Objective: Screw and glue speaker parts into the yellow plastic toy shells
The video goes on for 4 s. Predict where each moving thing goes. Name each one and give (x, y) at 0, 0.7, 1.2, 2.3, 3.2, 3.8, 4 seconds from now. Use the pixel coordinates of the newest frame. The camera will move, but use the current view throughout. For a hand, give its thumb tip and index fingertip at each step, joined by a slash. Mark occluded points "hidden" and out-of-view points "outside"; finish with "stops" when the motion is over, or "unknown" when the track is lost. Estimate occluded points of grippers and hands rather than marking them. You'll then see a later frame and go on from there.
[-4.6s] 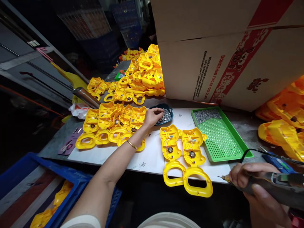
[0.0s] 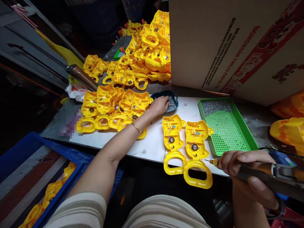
grey electric screwdriver: (268, 176) (274, 182) (268, 178) (261, 175) (259, 170) (249, 171) (249, 164)
left hand: (169, 102)/(169, 102) (188, 162)/(191, 162) (191, 164)/(194, 163) (192, 165)/(196, 163) (192, 164)/(195, 162) (193, 166)/(194, 158) (198, 179)/(195, 165)
right hand: (255, 181)/(244, 161) (293, 199)/(266, 169) (264, 187)/(243, 157) (253, 178)/(230, 153) (248, 177)/(229, 151) (247, 175)/(231, 155) (250, 169)/(238, 151)

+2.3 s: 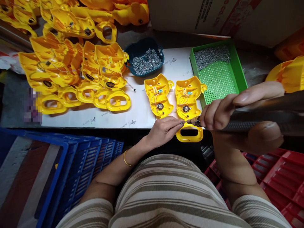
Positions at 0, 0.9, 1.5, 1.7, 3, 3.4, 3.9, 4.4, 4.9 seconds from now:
grey electric screwdriver: (264, 117) (258, 114) (255, 114) (256, 105) (248, 95) (276, 96) (259, 107) (263, 119) (254, 120)
yellow toy shell with speaker: (188, 109) (188, 109) (188, 109) (188, 108) (185, 108) (185, 109) (182, 112) stops
left hand: (182, 126)/(186, 124) (182, 125)/(186, 123) (184, 127)/(184, 119) (189, 136)/(186, 125) (187, 138)/(198, 130) (190, 135)/(190, 124) (151, 66)/(152, 66) (151, 57)/(150, 60) (173, 120)/(173, 120)
right hand: (254, 123)/(226, 102) (245, 123)/(224, 101) (254, 119)/(229, 102) (259, 111)/(241, 93) (186, 117)/(190, 106) (260, 106)/(243, 87) (235, 118)/(226, 102) (236, 125)/(229, 109) (242, 131)/(229, 109)

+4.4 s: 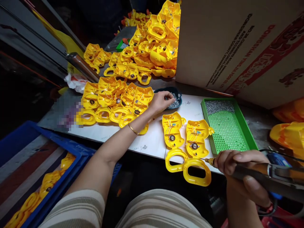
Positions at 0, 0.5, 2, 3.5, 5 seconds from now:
grey electric screwdriver: (268, 177) (257, 177) (231, 150) (223, 132) (250, 155)
left hand: (175, 100)/(173, 101) (185, 154)/(184, 154) (179, 158)/(171, 137) (177, 156)/(172, 133) (177, 119)/(177, 117)
right hand: (247, 177)/(239, 160) (250, 184)/(239, 163) (215, 155)/(209, 141) (181, 140)/(184, 131) (229, 161)/(219, 144)

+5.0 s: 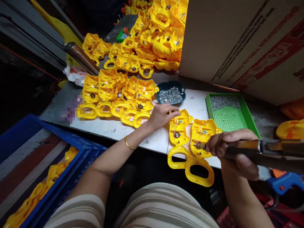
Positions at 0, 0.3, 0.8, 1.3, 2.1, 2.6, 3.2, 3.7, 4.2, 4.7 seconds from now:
grey electric screwdriver: (264, 152) (258, 161) (248, 157) (243, 158) (240, 159) (234, 156) (226, 138) (218, 130) (219, 133) (271, 142)
left hand: (180, 114)/(180, 111) (185, 147)/(184, 144) (187, 150)/(185, 147) (184, 151)/(186, 151) (185, 151)/(187, 151) (185, 152)/(186, 153) (182, 148)/(169, 124) (179, 147)/(170, 125) (175, 145)/(172, 125) (172, 145)/(171, 125)
right hand: (239, 158)/(228, 140) (249, 171)/(237, 148) (230, 166)/(221, 146) (228, 168)/(220, 149) (234, 166)/(223, 145) (222, 165)/(213, 146) (199, 143)/(194, 127) (186, 138)/(181, 122) (177, 143)/(184, 138) (221, 146)/(220, 130)

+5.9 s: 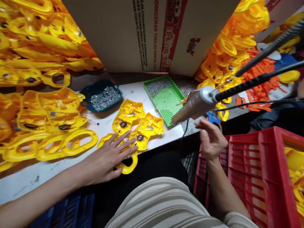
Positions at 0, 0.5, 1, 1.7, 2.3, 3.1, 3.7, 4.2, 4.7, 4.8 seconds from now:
blue hot glue gun: (212, 118) (211, 122) (217, 140) (183, 142) (183, 142) (183, 143) (183, 144) (187, 134) (173, 124) (172, 124)
yellow toy shell with speaker: (141, 137) (140, 141) (138, 144) (132, 146) stops
left hand: (119, 162)/(138, 149) (110, 152)/(132, 149) (152, 154)/(149, 129) (156, 152)/(151, 128) (156, 152)/(152, 128) (157, 152)/(153, 128) (156, 152)/(151, 128) (157, 151)/(150, 125) (149, 125)/(145, 99) (148, 126)/(146, 101)
right hand: (201, 130)/(203, 121) (208, 125)/(211, 126) (204, 157)/(205, 144) (181, 156)/(176, 154) (181, 154)/(177, 155) (181, 155)/(180, 159) (181, 157)/(180, 159) (181, 147)/(178, 148) (168, 135)/(167, 135) (167, 134)/(166, 135)

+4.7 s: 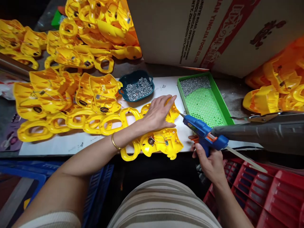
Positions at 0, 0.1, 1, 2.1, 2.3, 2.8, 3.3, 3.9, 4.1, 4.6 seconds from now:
blue hot glue gun: (204, 133) (202, 132) (199, 127) (199, 127) (199, 127) (199, 127) (210, 149) (268, 152) (260, 144) (249, 149)
left hand: (174, 125)/(177, 97) (173, 127)/(178, 99) (172, 126)/(179, 100) (172, 127)/(179, 100) (172, 127)/(179, 101) (173, 127)/(178, 100) (173, 127)/(176, 99) (173, 120)/(174, 96) (170, 123)/(171, 97) (154, 146)/(150, 125)
right hand: (195, 145)/(192, 143) (194, 142)/(191, 142) (191, 137)/(188, 135) (191, 137)/(191, 139) (191, 137)/(191, 139) (191, 137)/(190, 137) (199, 157)/(197, 148) (258, 156)/(252, 152) (256, 145)/(251, 141) (223, 161)/(222, 152)

